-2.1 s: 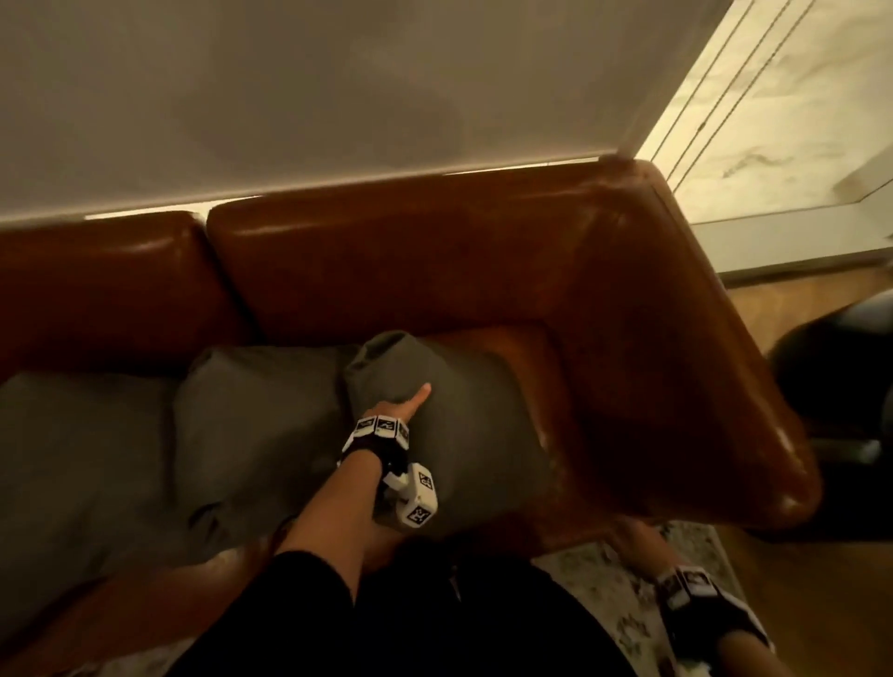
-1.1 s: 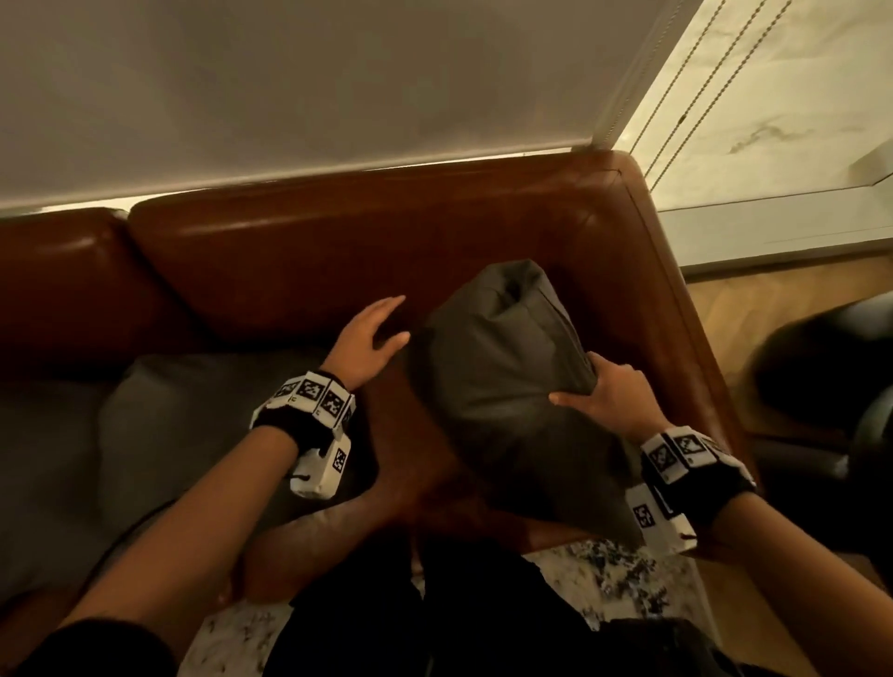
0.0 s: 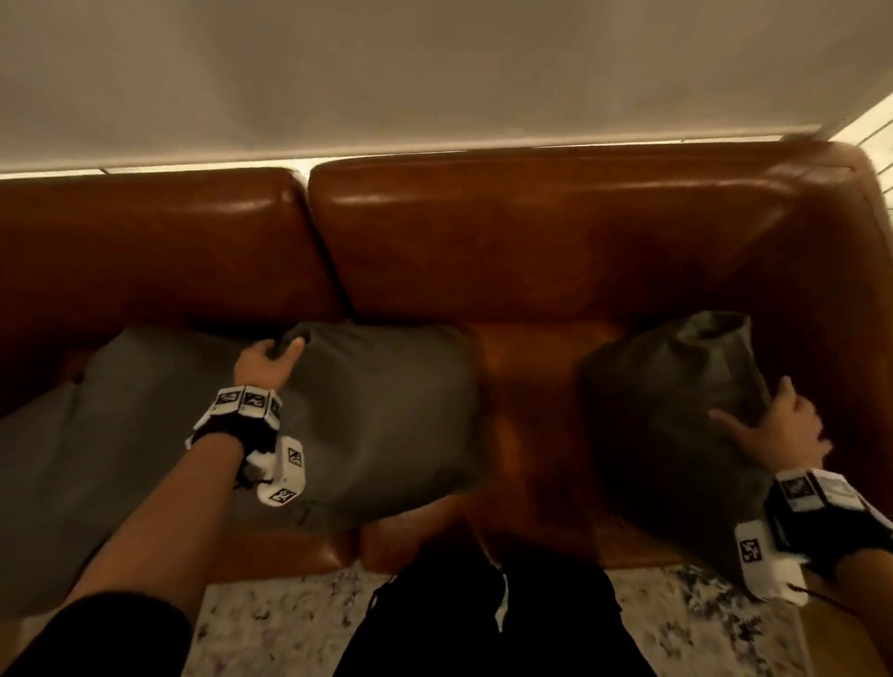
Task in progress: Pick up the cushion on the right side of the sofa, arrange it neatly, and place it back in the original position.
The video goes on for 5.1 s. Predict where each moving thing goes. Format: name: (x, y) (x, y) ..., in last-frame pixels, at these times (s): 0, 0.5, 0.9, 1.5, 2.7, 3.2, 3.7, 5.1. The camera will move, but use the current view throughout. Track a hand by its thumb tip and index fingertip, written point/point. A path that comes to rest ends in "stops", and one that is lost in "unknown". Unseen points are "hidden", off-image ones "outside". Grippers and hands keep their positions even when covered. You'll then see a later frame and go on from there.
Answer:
gray cushion: (681, 433) (704, 431) stops
gray cushion: (377, 419) (402, 419) (457, 353) (502, 342) (514, 338) stops
gray cushion: (147, 426) (147, 426) (147, 426) (147, 426) (229, 428) (233, 431) (189, 349) (181, 357)
left hand: (301, 341)/(276, 348) (366, 353)/(359, 361) (399, 360)/(391, 365) (411, 348)/(408, 339) (96, 384)/(96, 378) (138, 340)/(137, 339) outside (27, 452)/(39, 435)
right hand: (710, 416)/(782, 385) (497, 357)/(505, 338) (591, 292)/(593, 298) (623, 323)/(624, 322) (322, 408)/(318, 380) (194, 493)/(210, 457) (256, 294)/(289, 298) (166, 350)/(160, 303)

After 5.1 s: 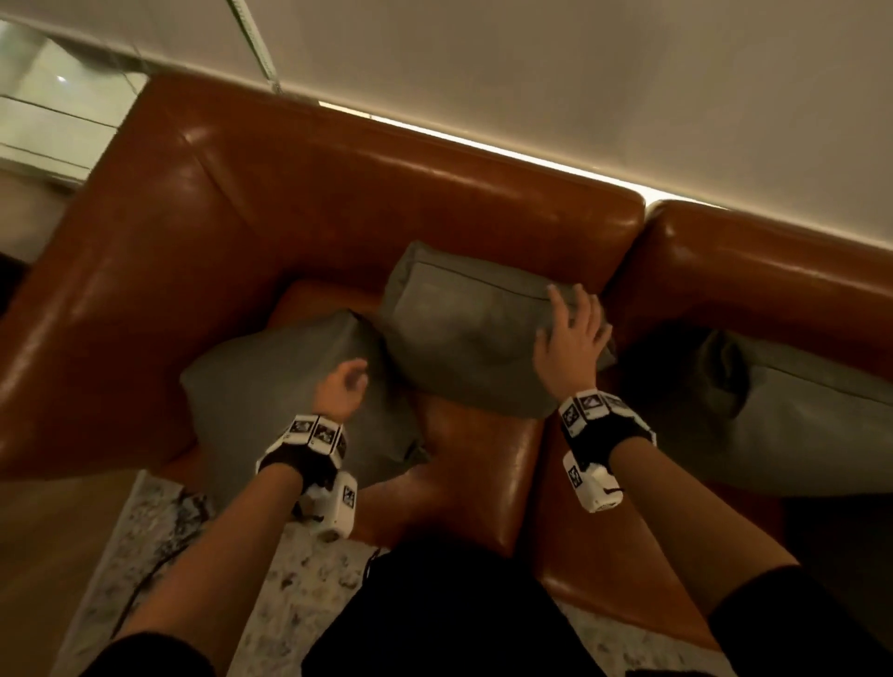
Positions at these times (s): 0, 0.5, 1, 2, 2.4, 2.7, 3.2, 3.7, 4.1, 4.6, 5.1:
gray cushion: (481, 331) (362, 365) stops
gray cushion: (279, 405) (279, 405) (280, 411) (192, 368) (187, 365) (187, 365) (213, 369) (190, 370) (212, 371) (192, 382) (154, 323)

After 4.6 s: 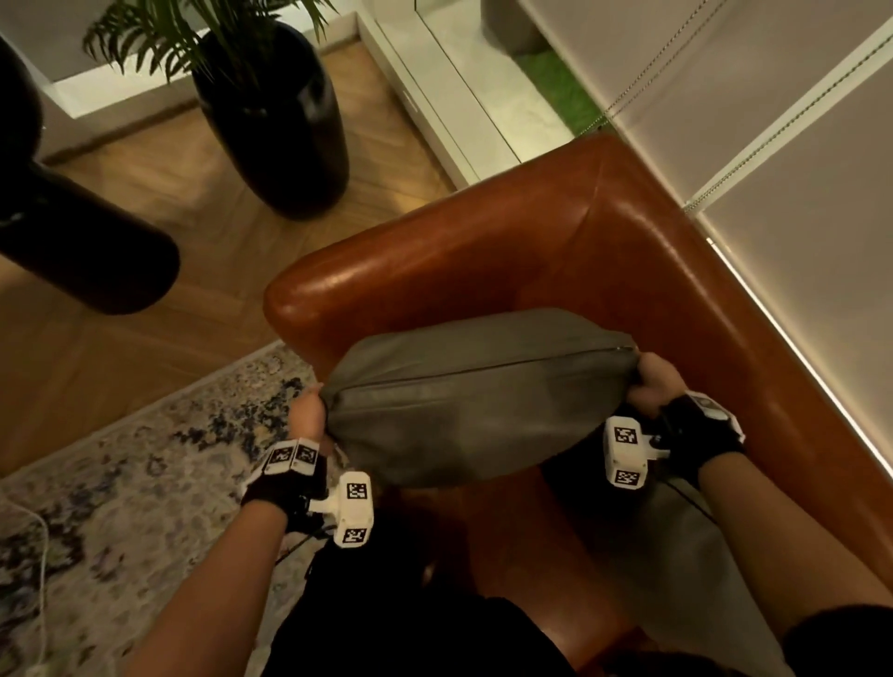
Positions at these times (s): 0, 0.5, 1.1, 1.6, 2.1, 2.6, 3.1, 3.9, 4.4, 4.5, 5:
gray cushion: (474, 398) (528, 367) (484, 377) (467, 384) (387, 406) (462, 385) (432, 372) (410, 421) (405, 422) (403, 415) (449, 400)
left hand: (320, 391)/(342, 393) (420, 381)/(423, 411) (379, 390)/(372, 412) (330, 349)/(323, 393) (302, 336)/(304, 334) (341, 357)/(353, 357) (297, 367)/(306, 410) (371, 384)/(370, 376) (334, 469)/(315, 430) (315, 454)/(294, 428) (310, 392)/(329, 413)
right hand: (625, 354)/(607, 351) (420, 398)/(416, 414) (599, 298)/(603, 313) (613, 313)/(621, 335) (448, 358)/(454, 369) (556, 345)/(553, 341) (558, 296)/(544, 289) (494, 390)/(513, 372) (511, 366)/(517, 373) (505, 352)/(511, 381) (571, 353)/(580, 377)

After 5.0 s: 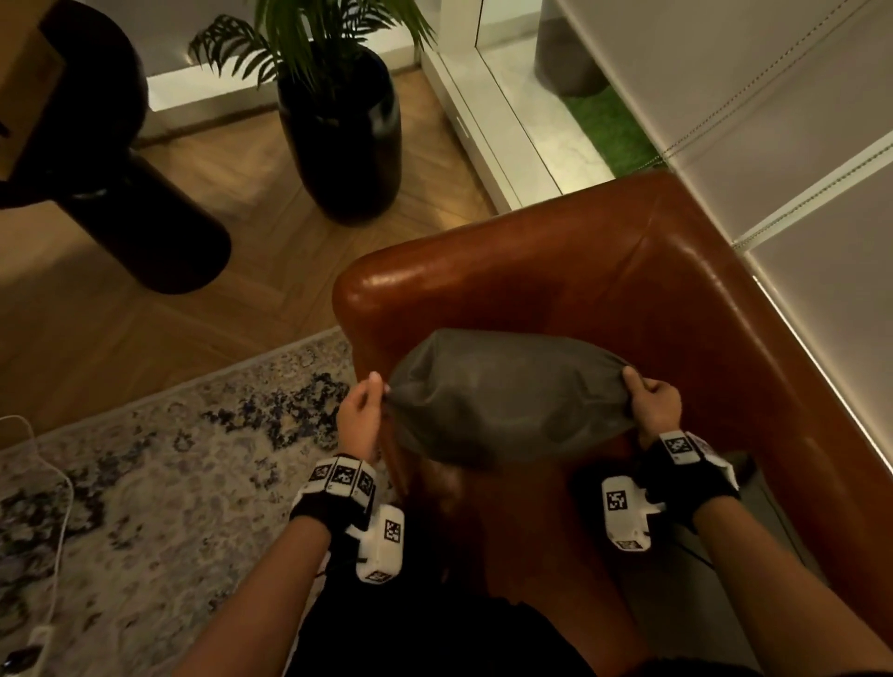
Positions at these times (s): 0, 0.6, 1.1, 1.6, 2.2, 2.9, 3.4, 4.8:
gray cushion: (505, 396) (521, 408) (513, 408) (511, 406) (513, 411) (507, 411) (506, 416) (574, 364)
left hand: (381, 374)/(394, 396) (401, 353)/(434, 361) (424, 383)/(411, 385) (399, 368)/(389, 365) (397, 371)/(391, 374) (372, 364)/(376, 379) (368, 370)/(370, 382) (418, 379)/(434, 398)
right hand: (622, 366)/(627, 390) (641, 393)/(632, 397) (621, 397)/(637, 392) (607, 387)/(623, 395) (624, 383)/(626, 393) (631, 378)/(621, 387) (620, 396)/(622, 391) (441, 343)/(463, 353)

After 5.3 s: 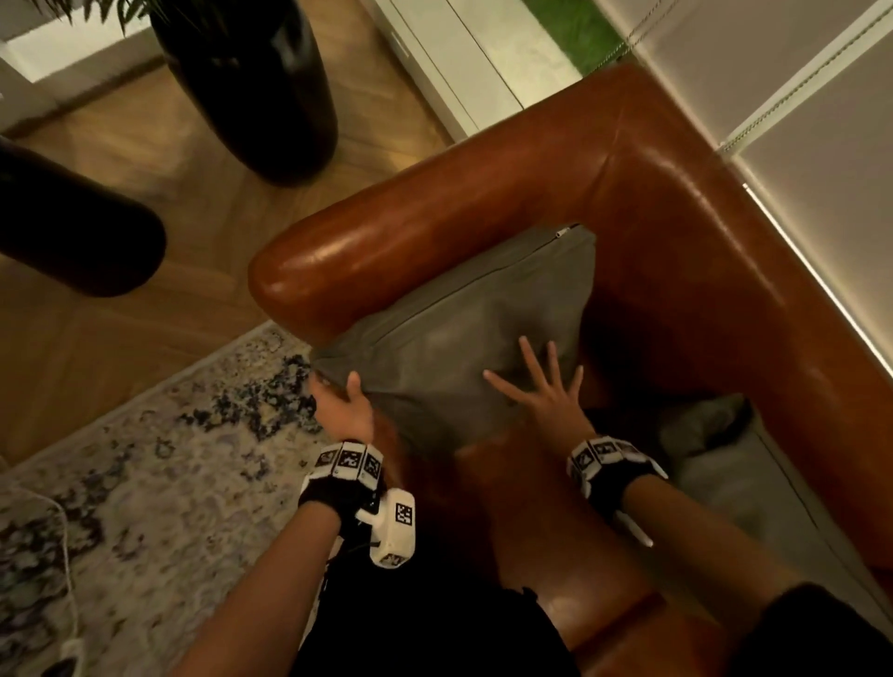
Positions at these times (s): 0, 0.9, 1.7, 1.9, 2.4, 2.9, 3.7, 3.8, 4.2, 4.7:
gray cushion: (460, 342) (459, 326) (488, 334) (499, 326) (499, 326) (517, 325) (510, 328) (508, 328) (497, 328) (503, 337)
left hand: (354, 365)/(314, 363) (425, 328)/(402, 270) (464, 372)/(445, 327) (471, 354)/(443, 314) (361, 344)/(358, 356) (367, 342)/(370, 355) (370, 353)/(368, 392) (371, 355)/(371, 391) (567, 298)/(556, 259) (357, 380)/(332, 349)
right hand: (522, 408)/(489, 365) (484, 406)/(438, 396) (543, 328)/(512, 287) (554, 338)/(529, 253) (628, 227)/(622, 250) (446, 358)/(426, 330) (651, 246)/(650, 256) (644, 248)/(644, 260) (648, 244)/(639, 267) (638, 248)/(637, 270)

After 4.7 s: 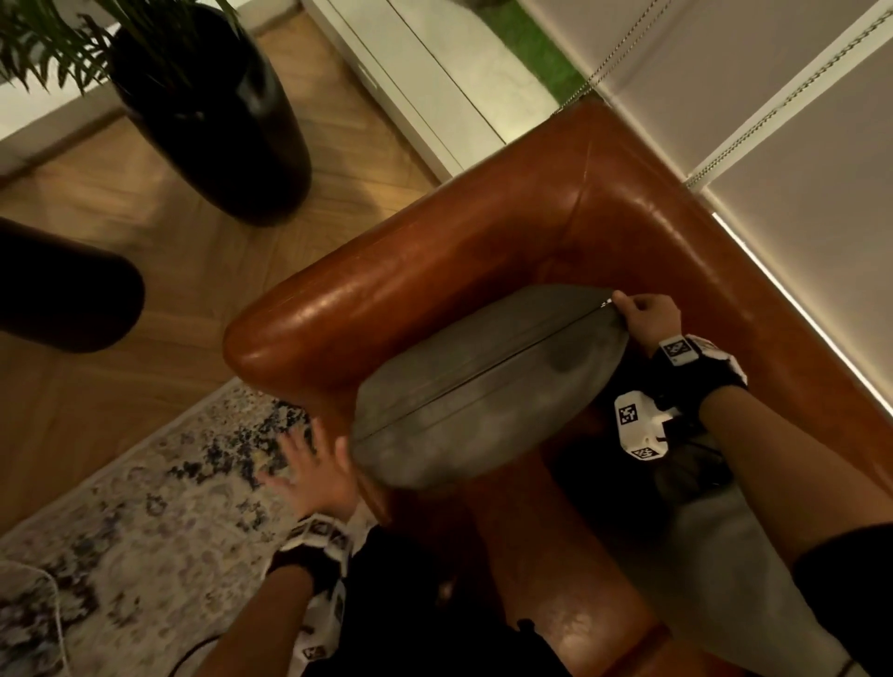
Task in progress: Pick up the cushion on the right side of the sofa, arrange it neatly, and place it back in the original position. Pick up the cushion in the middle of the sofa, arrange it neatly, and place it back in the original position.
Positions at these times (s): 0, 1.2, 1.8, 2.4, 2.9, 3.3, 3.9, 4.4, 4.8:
gray cushion: (726, 565) (726, 565) (726, 565) (735, 580) (638, 582) (630, 587) (635, 620) (631, 613) (657, 645)
left hand: (342, 446)/(314, 415) (335, 431)/(347, 446) (588, 415)/(599, 411) (671, 496)/(677, 482) (590, 515)/(590, 496) (577, 465)/(572, 462) (609, 507)/(584, 493) (583, 500)/(572, 491) (619, 513)/(635, 530)
right hand: (614, 291)/(616, 310) (614, 293)/(616, 308) outside outside outside outside outside outside outside

